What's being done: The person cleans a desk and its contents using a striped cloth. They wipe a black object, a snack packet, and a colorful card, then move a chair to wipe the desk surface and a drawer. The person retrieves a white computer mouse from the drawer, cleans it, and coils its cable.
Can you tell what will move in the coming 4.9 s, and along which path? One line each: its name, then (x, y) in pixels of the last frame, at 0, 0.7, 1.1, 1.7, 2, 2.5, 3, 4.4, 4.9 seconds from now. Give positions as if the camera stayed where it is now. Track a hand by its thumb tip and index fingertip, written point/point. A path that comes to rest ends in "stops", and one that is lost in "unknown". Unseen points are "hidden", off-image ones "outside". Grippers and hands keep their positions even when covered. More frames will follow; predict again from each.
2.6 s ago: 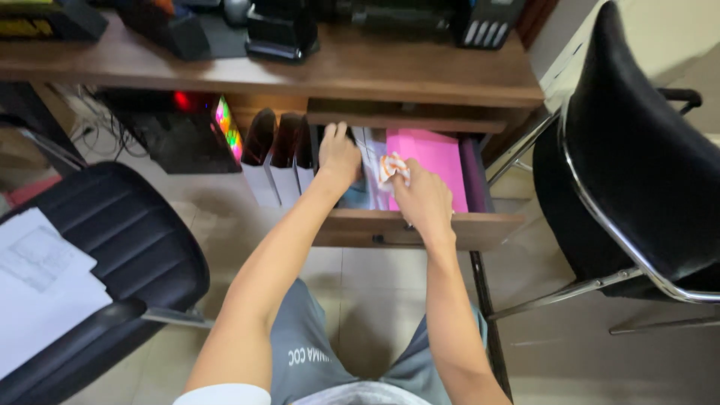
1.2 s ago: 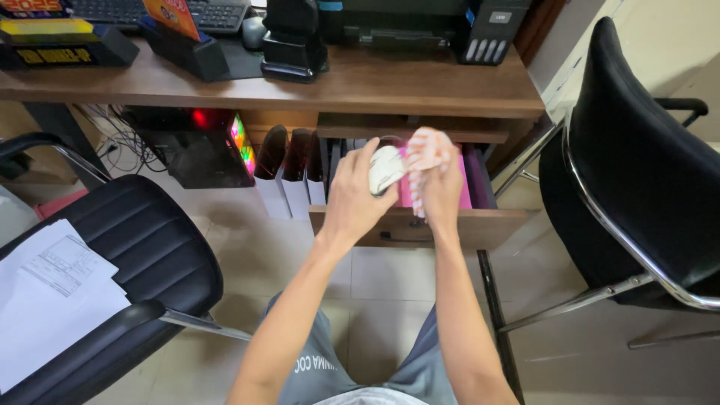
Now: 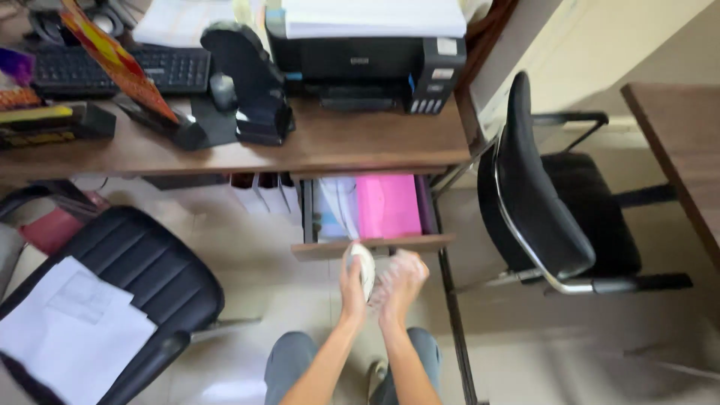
orange and white striped cloth: (394, 277) (374, 249) (393, 240) (375, 109) (379, 108) (366, 101) (347, 100) (335, 100) (341, 95)
white wired computer mouse: (361, 270) (344, 240) (331, 201) (359, 148) (350, 94) (336, 104) (321, 121) (321, 131) (323, 132)
left hand: (355, 259)/(356, 244) (326, 224)/(340, 207) (311, 188)/(325, 175) (347, 130)/(371, 130) (337, 94)/(374, 87) (322, 99)/(356, 97) (320, 100)/(333, 89) (312, 124)/(335, 120) (320, 118)/(317, 132)
right hand: (406, 261)/(406, 256) (375, 238)/(366, 235) (407, 223)/(407, 218) (374, 130)/(383, 88) (366, 129)/(371, 93) (347, 123)/(350, 87) (327, 116)/(336, 85) (331, 118)/(340, 89) (340, 107)/(348, 80)

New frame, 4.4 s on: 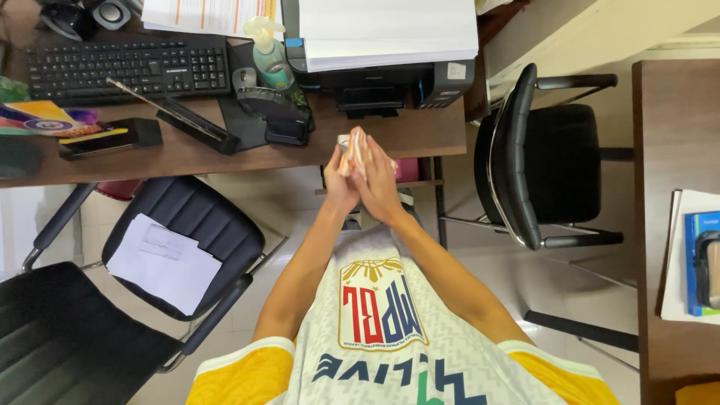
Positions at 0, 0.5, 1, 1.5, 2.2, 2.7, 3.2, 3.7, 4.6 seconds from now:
orange and white striped cloth: (359, 153) (364, 155) (360, 154) (381, 164) (377, 173) (359, 161) (362, 164) (363, 172) (386, 137)
white wired computer mouse: (344, 151) (345, 148) (349, 151) (349, 157) (351, 163) (347, 157) (345, 157) (338, 168) (346, 181)
left hand: (337, 146)/(356, 138) (344, 143)/(339, 142) (342, 149)/(357, 139) (324, 151)/(347, 142) (328, 152)/(347, 144) (328, 145)/(346, 147) (349, 151)/(346, 149) (320, 156)/(319, 159) (321, 166)/(339, 169)
right hand: (356, 171)/(363, 141) (364, 168)/(370, 139) (364, 146)/(365, 133) (382, 159)/(381, 144) (380, 158)/(376, 148) (359, 169)/(361, 146) (363, 158)/(358, 145) (368, 173)/(361, 169) (374, 150)/(379, 130)

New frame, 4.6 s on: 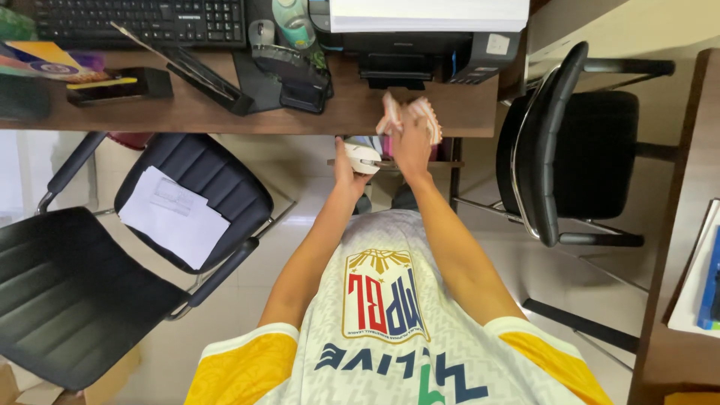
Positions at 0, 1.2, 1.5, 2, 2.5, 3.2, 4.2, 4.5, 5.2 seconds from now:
orange and white striped cloth: (409, 116) (407, 98) stops
white wired computer mouse: (361, 158) (351, 165) (352, 160) (353, 168) (342, 178) (354, 187) (346, 186) (351, 186) (342, 197)
left hand: (337, 140)/(356, 144) (341, 141)/(364, 141) (346, 136)/(367, 142) (352, 141)/(368, 150) (344, 153)/(365, 168) (361, 160)/(373, 160) (349, 163)/(371, 166) (359, 164)/(373, 156) (353, 173)/(366, 175)
right hand: (395, 129)/(403, 107) (367, 153)/(362, 149) (370, 155)/(366, 141) (382, 146)/(375, 134) (362, 167)/(362, 140) (370, 158)/(368, 163) (374, 166)/(371, 161) (379, 165)/(378, 176) (383, 188)/(378, 166)

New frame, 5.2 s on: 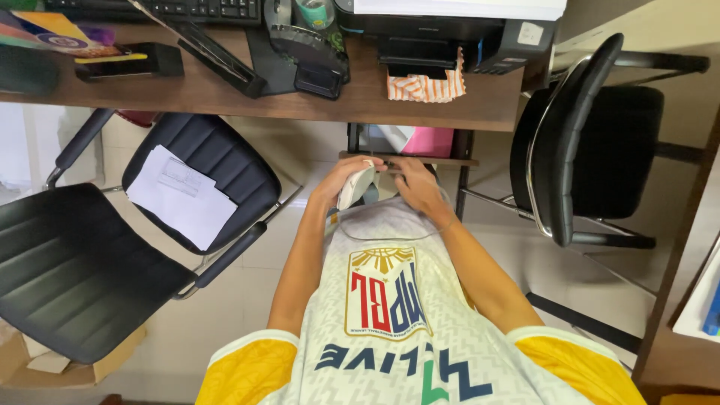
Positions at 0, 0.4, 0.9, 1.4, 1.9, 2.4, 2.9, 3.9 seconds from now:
white wired computer mouse: (356, 186) (366, 187) (384, 198) (379, 208) (386, 225) (382, 227) (375, 203) (381, 196)
wooden desk drawer: (409, 160) (407, 154) (410, 175) (408, 191) (396, 186) stops
white paper sheets: (393, 137) (393, 137) (393, 137) (393, 137) (393, 137) (372, 132) (374, 148) (370, 133)
left hand: (369, 162)/(381, 164) (375, 163)/(381, 165) (394, 176)/(397, 178) (386, 189)/(385, 185) (402, 221)/(401, 208) (398, 222)/(396, 211) (384, 191)/(377, 180) (392, 187)/(383, 177)
right hand: (398, 178)/(394, 156) (398, 173)/(404, 148) (404, 176)/(399, 163) (402, 190)/(399, 178) (369, 165)/(361, 160) (376, 159)/(375, 151) (395, 166)/(397, 166) (361, 143)/(373, 126)

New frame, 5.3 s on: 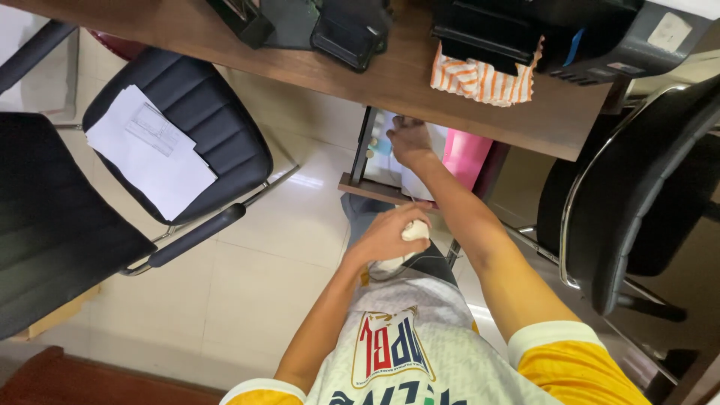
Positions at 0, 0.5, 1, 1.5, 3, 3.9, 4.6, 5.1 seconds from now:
white wired computer mouse: (405, 242) (388, 195) (379, 206) (380, 229) (383, 311) (429, 229) (440, 194) (475, 289)
wooden desk drawer: (409, 199) (409, 199) (409, 199) (409, 199) (425, 213) (442, 155) stops
white paper sheets: (419, 158) (425, 160) (420, 144) (421, 159) (465, 151) stops
left hand: (426, 243)/(427, 223) (388, 161)/(387, 166) (383, 174)/(380, 172) (396, 200)/(395, 204) (404, 294)/(412, 294) (461, 188)/(467, 204) (468, 167)/(472, 181) (510, 263)/(522, 235)
right hand: (394, 137)/(395, 134) (395, 163)/(394, 153) (388, 174)/(387, 169) (407, 148)/(405, 130) (413, 196)/(420, 144) (562, 227)/(531, 217) (561, 217)/(510, 214) (531, 251)/(522, 255)

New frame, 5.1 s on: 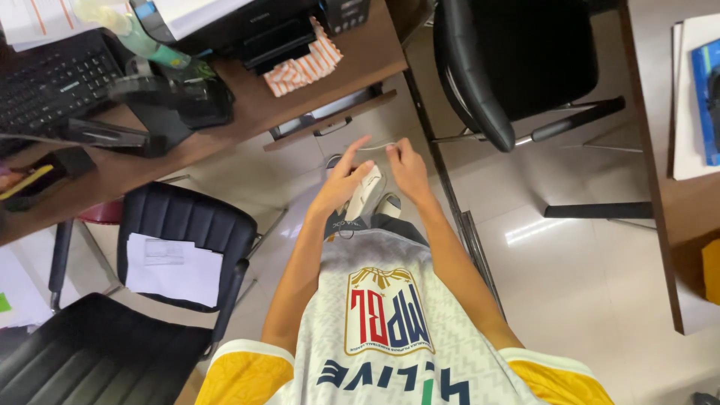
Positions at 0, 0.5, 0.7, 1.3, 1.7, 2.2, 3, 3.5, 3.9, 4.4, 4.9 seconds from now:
white wired computer mouse: (364, 195) (359, 225) (365, 231) (325, 216) (318, 217) (324, 223) (362, 219) (396, 207) (395, 189) (293, 134) (259, 110)
left hand: (368, 164)/(367, 142) (349, 191)/(363, 195) (362, 198)/(377, 196) (324, 185)/(335, 154) (349, 173)/(346, 153) (344, 199)/(344, 192) (332, 191)/(355, 184) (388, 207)/(375, 178) (381, 191)/(373, 165) (284, 135)/(272, 132) (260, 114)/(240, 113)
right hand: (391, 146)/(396, 153) (412, 202)/(415, 210) (419, 225)/(410, 235) (372, 185)/(351, 171) (324, 205)/(301, 199) (386, 147)/(378, 140) (442, 201)/(439, 194) (443, 224)/(436, 220) (422, 229)/(424, 224) (354, 169)/(368, 165) (301, 144)/(319, 143)

